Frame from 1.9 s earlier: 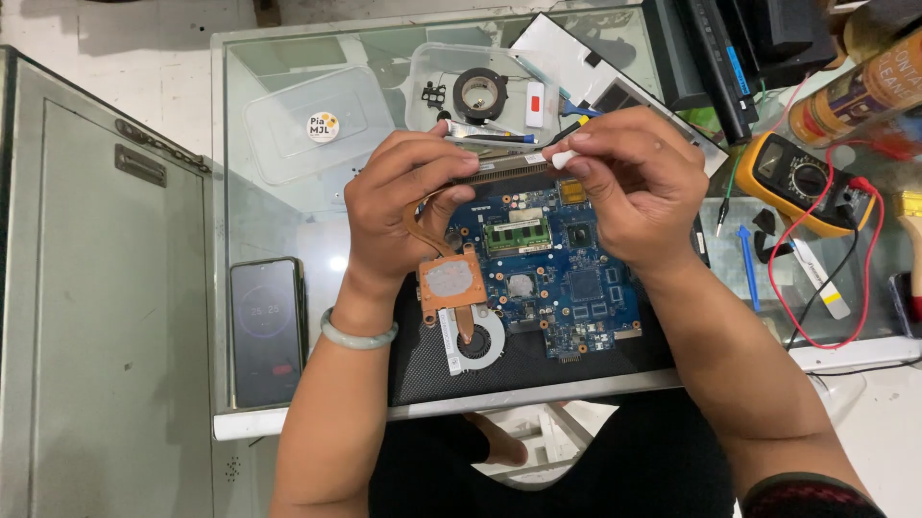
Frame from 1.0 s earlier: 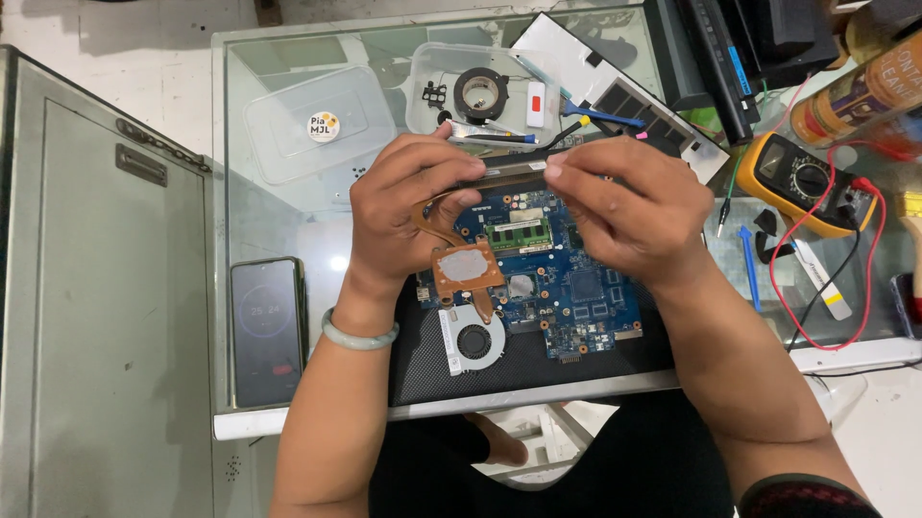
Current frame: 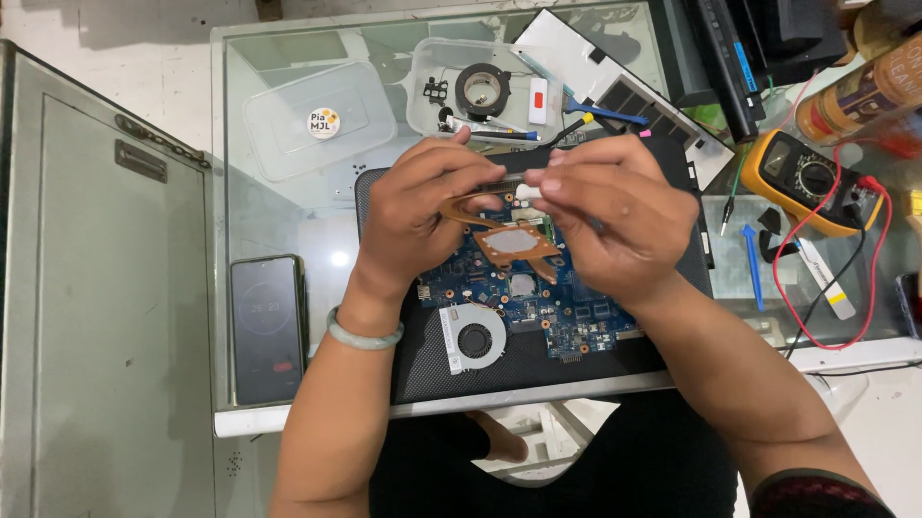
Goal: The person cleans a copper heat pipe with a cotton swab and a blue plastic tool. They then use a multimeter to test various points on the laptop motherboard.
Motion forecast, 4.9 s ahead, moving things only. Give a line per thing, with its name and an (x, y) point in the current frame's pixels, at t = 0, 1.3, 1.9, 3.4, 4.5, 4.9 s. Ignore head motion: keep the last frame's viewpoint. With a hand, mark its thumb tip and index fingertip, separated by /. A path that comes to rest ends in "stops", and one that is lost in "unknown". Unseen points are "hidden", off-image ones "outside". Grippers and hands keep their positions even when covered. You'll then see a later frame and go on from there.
copper heat pipe with heatsink: (445, 209) (429, 223) (444, 216) (466, 218) stops
small white swab applicator: (529, 191) (656, 96) (539, 203) (522, 196) stops
left hand: (493, 193)/(502, 174) (493, 197)/(496, 173) (505, 206)/(505, 177) (511, 212)/(512, 190) stops
right hand: (537, 196)/(543, 184) (677, 95)/(685, 84) (556, 213)/(559, 202) (529, 201)/(537, 189) (533, 206)/(541, 188) (527, 203)/(534, 190)

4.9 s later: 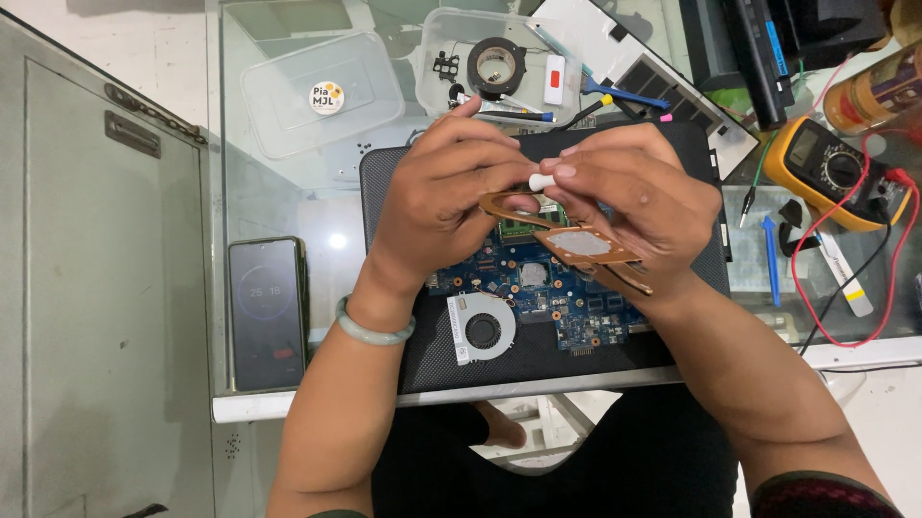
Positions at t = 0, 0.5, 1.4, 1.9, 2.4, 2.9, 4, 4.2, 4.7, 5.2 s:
copper heat pipe with heatsink: (487, 203) (487, 201) (445, 123) (456, 132) (459, 120) (473, 151) (491, 193) (499, 193) (490, 176) (479, 177)
small white swab applicator: (542, 181) (538, 181) (565, 140) (548, 151) (548, 149) (568, 133) (582, 187) (606, 160) (620, 130) (554, 141)
left hand: (533, 199)/(531, 179) (524, 188)/(528, 178) (502, 148)/(511, 133) (514, 160)/(413, 53) (502, 156)/(497, 123) (507, 173)/(437, 59) (522, 185)/(561, 162) (536, 198)/(569, 161) (517, 172)/(532, 146) (516, 170)/(520, 121)
right hand: (548, 189)/(556, 175) (541, 196)/(553, 174) (573, 137)/(576, 118) (555, 146)/(560, 136) (557, 151)/(560, 139) (580, 127)/(586, 126) (598, 213)/(595, 212) (620, 182)/(605, 178) (624, 128)/(629, 135) (557, 134)/(558, 128)

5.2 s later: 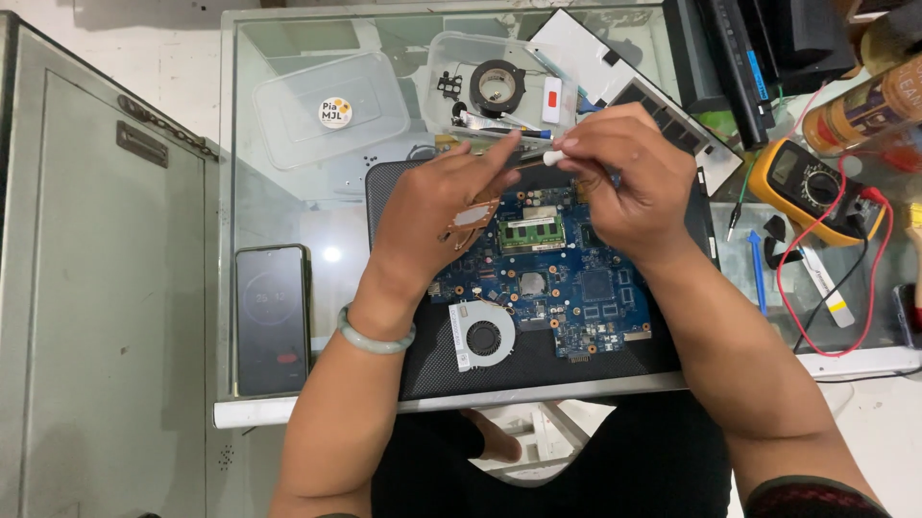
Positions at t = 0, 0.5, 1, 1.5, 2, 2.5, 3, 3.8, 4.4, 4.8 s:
copper heat pipe with heatsink: (483, 190) (496, 194) (486, 213) (483, 209) (480, 176) (486, 176) (488, 177) (493, 178) stops
small white swab applicator: (553, 157) (566, 148) (582, 158) (581, 156) (564, 159) (544, 160) stops
left hand: (517, 184)/(521, 138) (507, 201)/(530, 173) (519, 180)/(524, 157) (513, 178)/(524, 158) (499, 164)/(504, 153) (489, 168)/(508, 160) (507, 171)/(511, 168) (500, 173)/(514, 171) (503, 176)/(512, 169) (507, 175)/(514, 170)
right hand: (556, 151)/(557, 146) (573, 143)/(578, 137) (583, 157)/(593, 155) (583, 155)/(591, 152) (581, 159)/(584, 152) (559, 157)/(556, 159) (559, 153)/(553, 159) (548, 164)/(552, 158) (566, 158)/(548, 161) (563, 153)/(547, 153)

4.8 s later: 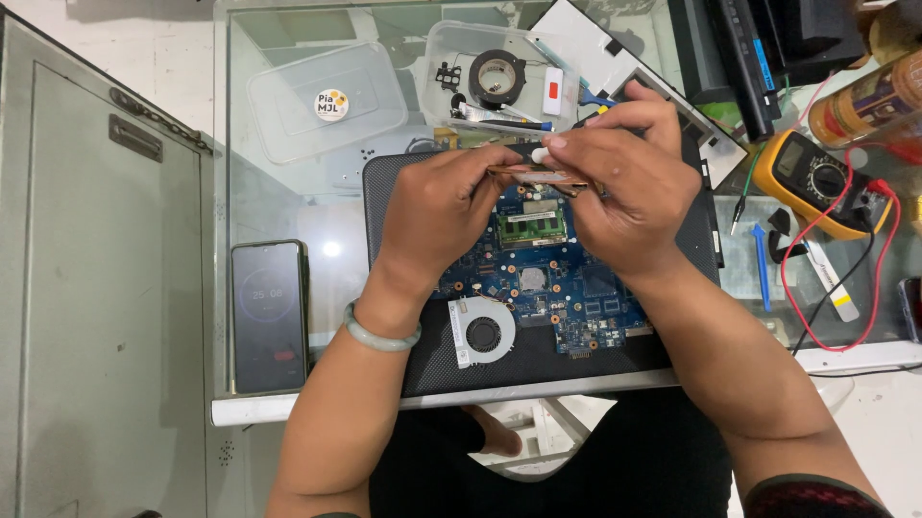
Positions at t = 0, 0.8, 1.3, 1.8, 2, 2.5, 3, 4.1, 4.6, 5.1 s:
copper heat pipe with heatsink: (497, 170) (497, 170) (496, 170) (499, 172) (497, 168) (498, 170) (457, 144) (466, 149) stops
small white swab applicator: (542, 154) (538, 157) (536, 160) (538, 162) (539, 177) (543, 157) (647, 89) (577, 170) (566, 177) (564, 176)
left hand: (508, 168)/(515, 163) (509, 169)/(515, 163) (511, 170)/(513, 163) (511, 171)/(515, 170) (521, 173)/(513, 168) (509, 171)/(515, 164) (488, 148)/(486, 173) (508, 159)/(506, 178) stops
right hand: (566, 145)/(550, 144) (557, 154)/(544, 151) (554, 159)/(537, 157) (546, 154)/(551, 153) (545, 174)/(551, 174) (552, 152)/(554, 143) (659, 96)/(667, 83) (593, 163)/(576, 153) (579, 169)/(562, 156) (577, 166)/(560, 153)

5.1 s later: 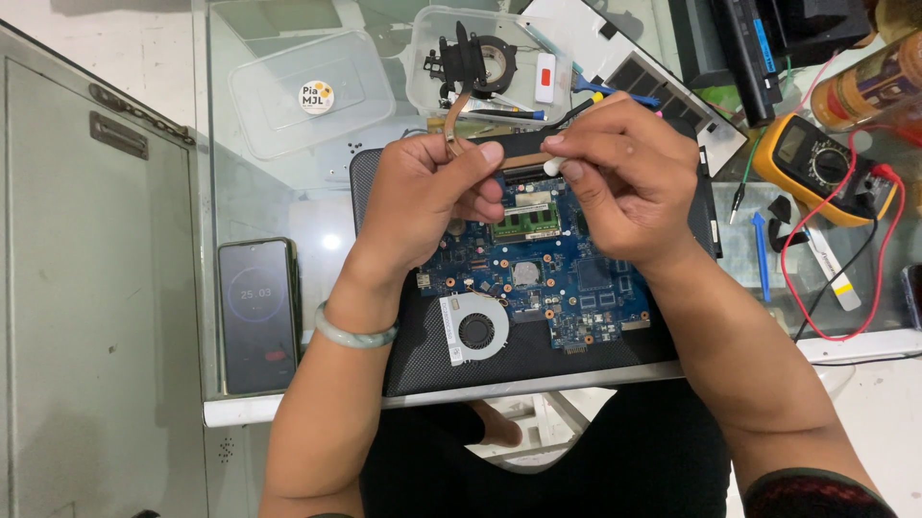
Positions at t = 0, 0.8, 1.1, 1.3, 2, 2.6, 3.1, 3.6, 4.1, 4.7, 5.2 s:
copper heat pipe with heatsink: (452, 144) (457, 139) (457, 137) (457, 138) (456, 142) (456, 142) (453, 136) (453, 126) (446, 128) (438, 131) (436, 131)
small white swab applicator: (555, 167) (533, 174) (510, 185) (503, 185) (505, 176) (506, 171) (559, 162) (591, 131) (580, 130) (612, 134) (594, 129)
left hand: (497, 149)/(492, 172) (468, 128)/(476, 152) (466, 125)/(472, 151) (468, 126)/(474, 153) (473, 130)/(475, 171) (479, 133)/(479, 171) (464, 124)/(465, 150) (451, 115)/(460, 140) (455, 119)/(460, 145) (458, 120)/(462, 142) (464, 122)/(467, 145)
right hand: (568, 156)/(551, 143) (532, 192)/(537, 188) (525, 193)/(515, 199) (508, 199)/(508, 202) (504, 196)/(510, 188) (504, 188)/(510, 183) (556, 182)/(572, 174) (594, 142)/(608, 136) (577, 144)/(593, 138) (615, 147)/(629, 139) (606, 138)/(613, 129)

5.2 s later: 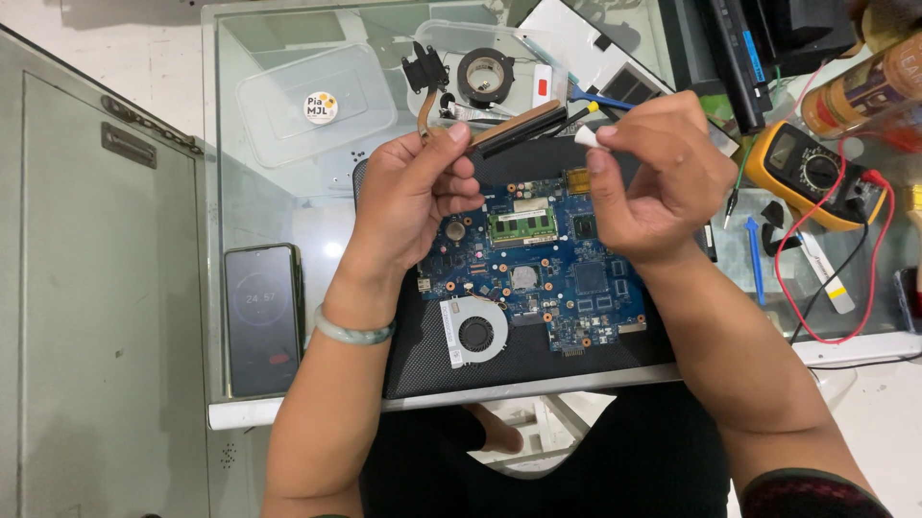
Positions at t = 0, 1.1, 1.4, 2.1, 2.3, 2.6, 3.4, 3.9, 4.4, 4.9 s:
small white swab applicator: (586, 137) (547, 153) (540, 156) (534, 147) (525, 141) (530, 141) (531, 150) (518, 166) (507, 168) (506, 167)
right hand: (597, 145)/(604, 136) (551, 165)/(551, 161) (544, 168)/(544, 168) (535, 164)/(529, 159) (529, 158)/(517, 153) (533, 159)/(519, 154) (531, 171)/(521, 164) (521, 185)/(507, 178) (511, 187)/(499, 186) (512, 187)/(500, 184)

